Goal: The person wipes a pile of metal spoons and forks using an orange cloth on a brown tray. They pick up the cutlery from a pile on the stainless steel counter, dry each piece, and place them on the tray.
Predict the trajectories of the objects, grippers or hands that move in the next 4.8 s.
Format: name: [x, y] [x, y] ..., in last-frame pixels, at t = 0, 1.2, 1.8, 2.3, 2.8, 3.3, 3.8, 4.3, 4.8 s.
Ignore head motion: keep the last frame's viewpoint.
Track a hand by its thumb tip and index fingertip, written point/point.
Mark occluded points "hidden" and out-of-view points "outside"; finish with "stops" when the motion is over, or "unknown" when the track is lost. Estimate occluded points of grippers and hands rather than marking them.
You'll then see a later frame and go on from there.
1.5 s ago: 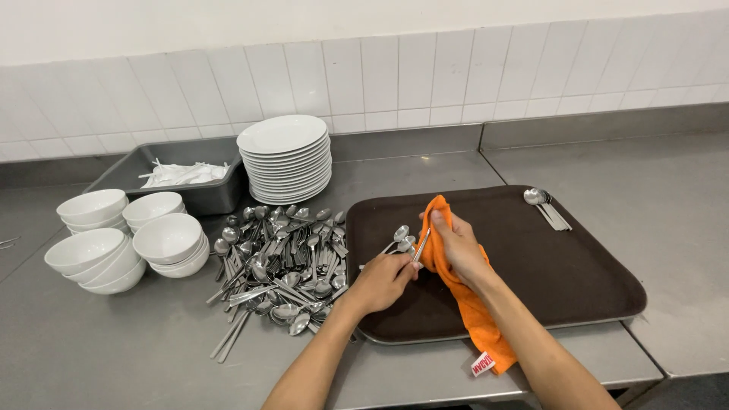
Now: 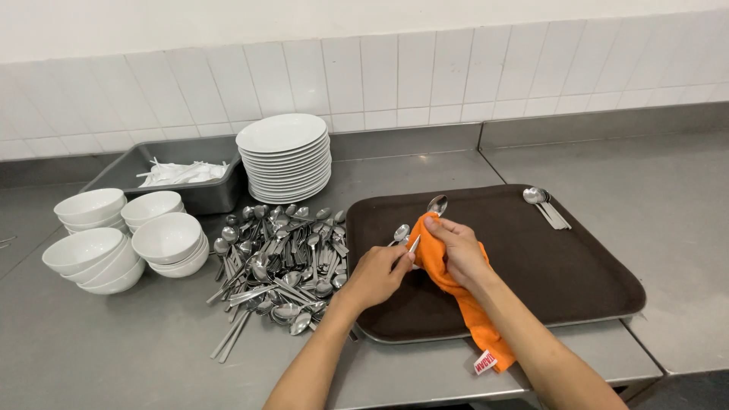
metal spoon: [423, 229] [406, 233] [423, 220] [429, 235] [419, 243] [411, 244] [416, 240] [423, 221] [419, 240]
left hand: [411, 254]/[406, 274] [381, 233]/[385, 246] [410, 252]/[409, 273] [413, 261]/[414, 278] [394, 249]/[396, 264] [386, 243]/[388, 259] [391, 252]/[392, 269] [406, 257]/[404, 275] [395, 257]/[397, 271]
right hand: [423, 222]/[421, 227] [433, 231]/[442, 243] [408, 231]/[407, 239] [456, 209]/[452, 210] [436, 228]/[434, 228] [433, 248]/[438, 260] [434, 231]/[434, 218] [401, 235]/[412, 250] [441, 225]/[439, 212]

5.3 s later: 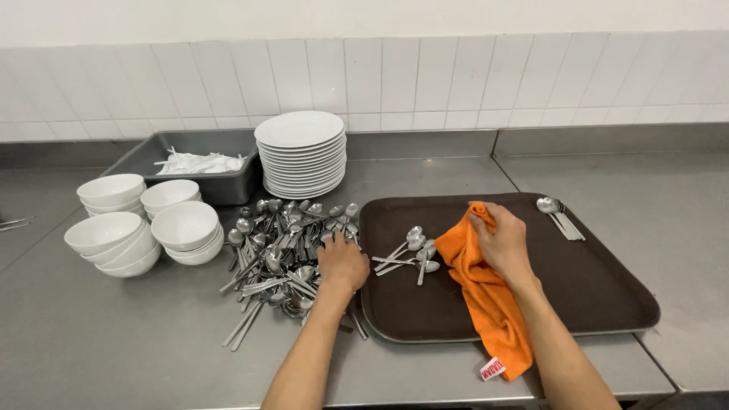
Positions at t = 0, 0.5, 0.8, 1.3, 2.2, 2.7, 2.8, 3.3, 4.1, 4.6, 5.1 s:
orange cloth: [487, 292] [488, 291] [493, 290] [512, 279] [513, 295] [513, 302] [508, 303] [509, 288] [501, 284] [505, 278] [505, 278]
metal spoon: hidden hidden hidden [373, 214] [428, 243] [423, 243] [423, 243] [440, 241] [441, 236] [425, 230] [425, 242]
left hand: [363, 254]/[350, 248] [352, 244]/[350, 246] [331, 249]/[327, 237] [344, 210]/[349, 203] [407, 245]/[415, 246] [403, 241]/[409, 241] [402, 238]/[408, 238] [421, 261]/[421, 277] [419, 249]/[415, 267] [398, 238]/[397, 257] [407, 240]/[400, 254]
right hand: [471, 214]/[471, 207] [471, 216]/[471, 207] [471, 215]/[470, 206] [482, 206]/[471, 206] [442, 245]/[442, 234] [441, 252]/[436, 250] [446, 249]/[446, 258] [461, 213]/[450, 225] [458, 212]/[460, 221] [498, 213]/[503, 196] [442, 243]/[440, 238]

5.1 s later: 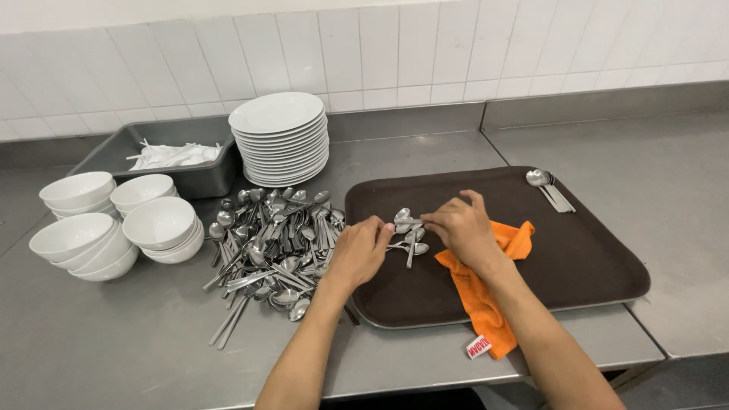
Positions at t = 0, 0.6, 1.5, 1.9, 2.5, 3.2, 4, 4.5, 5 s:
bunch of metal spoons: [407, 239] [407, 239] [390, 242] [389, 245] [386, 247] [383, 246] [394, 238] [388, 245] [390, 243]
left hand: [390, 224]/[385, 238] [379, 245]/[383, 250] [394, 244]/[389, 245] [377, 262]/[382, 258] [377, 263]/[381, 260] [380, 260]/[382, 257] [374, 259]/[379, 256] [390, 266]/[386, 252] [386, 261]/[386, 261]
right hand: [428, 224]/[426, 219] [424, 224]/[424, 220] [401, 249]/[406, 248] [398, 260]/[402, 250] [404, 256]/[408, 254] [404, 250]/[409, 245] [427, 231]/[429, 228] [404, 252]/[408, 248] [401, 258]/[404, 253]

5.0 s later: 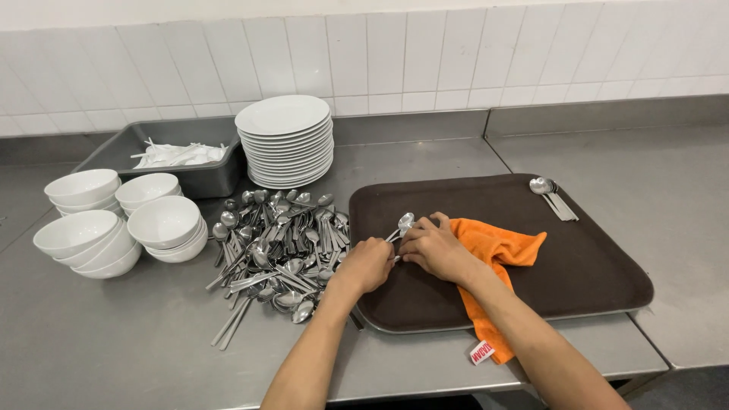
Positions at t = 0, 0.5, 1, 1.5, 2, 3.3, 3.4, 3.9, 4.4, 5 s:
bunch of metal spoons: [399, 244] [402, 235] [398, 252] [402, 256] [402, 246] [413, 225] [415, 226] [419, 184] [524, 177] [552, 188]
left hand: [389, 263]/[389, 264] [377, 249]/[379, 248] [385, 278]/[377, 248] [394, 268]/[393, 266] [394, 255]/[395, 253] [413, 247]/[412, 237] [414, 252]/[412, 240] [425, 208]/[420, 202] [518, 194]/[504, 197] [525, 204]/[513, 197]
right hand: [404, 261]/[407, 256] [425, 236]/[426, 232] [417, 246]/[417, 244] [409, 259]/[412, 256] [410, 246]/[408, 242] [404, 238]/[406, 235] [404, 239]/[405, 238] [418, 230]/[422, 190] [530, 199]/[528, 194] [543, 212]/[540, 206]

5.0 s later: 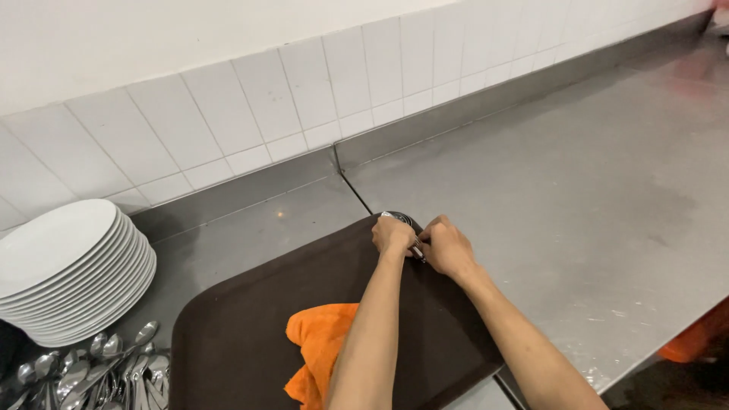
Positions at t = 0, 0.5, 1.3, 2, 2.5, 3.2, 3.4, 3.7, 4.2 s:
orange cloth: [321, 347] [321, 347] [321, 347] [321, 347] [321, 347] [321, 347] [321, 347] [406, 363] [482, 388]
bunch of metal spoons: [408, 237] [412, 229] [418, 231] [423, 229] [422, 227] [473, 252] stops
left hand: [406, 240]/[395, 233] [415, 236]/[407, 234] [418, 240]/[403, 231] [422, 237]/[421, 237] [419, 230]/[419, 230] [370, 256]/[365, 255] [344, 326]/[333, 328] [242, 292]/[241, 293] [254, 313]/[235, 322]
right hand: [424, 246]/[421, 239] [420, 244]/[417, 236] [427, 244]/[422, 237] [437, 239]/[432, 233] [427, 249]/[431, 233] [449, 275]/[449, 236] [427, 374]/[382, 340] outside [631, 292]/[596, 289]

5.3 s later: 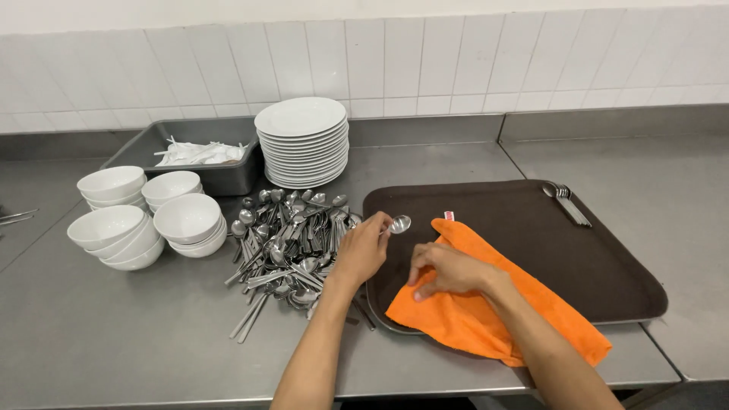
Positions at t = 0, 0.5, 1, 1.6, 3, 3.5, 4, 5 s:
orange cloth: [490, 305] [542, 235] [528, 270] [514, 305] [512, 314] [513, 314] [508, 316] [507, 312]
metal spoon: [391, 227] [384, 213] [393, 227] [400, 245] [406, 245] [413, 244] [418, 245] [440, 236]
left hand: [386, 229]/[390, 221] [381, 221]/[383, 214] [388, 235]/[393, 225] [392, 250]/[399, 240] [403, 255]/[411, 237] [411, 246]/[413, 246] [414, 248]/[416, 249] [429, 254]/[426, 272]
right hand: [420, 301]/[416, 283] [600, 179]/[596, 187] unknown

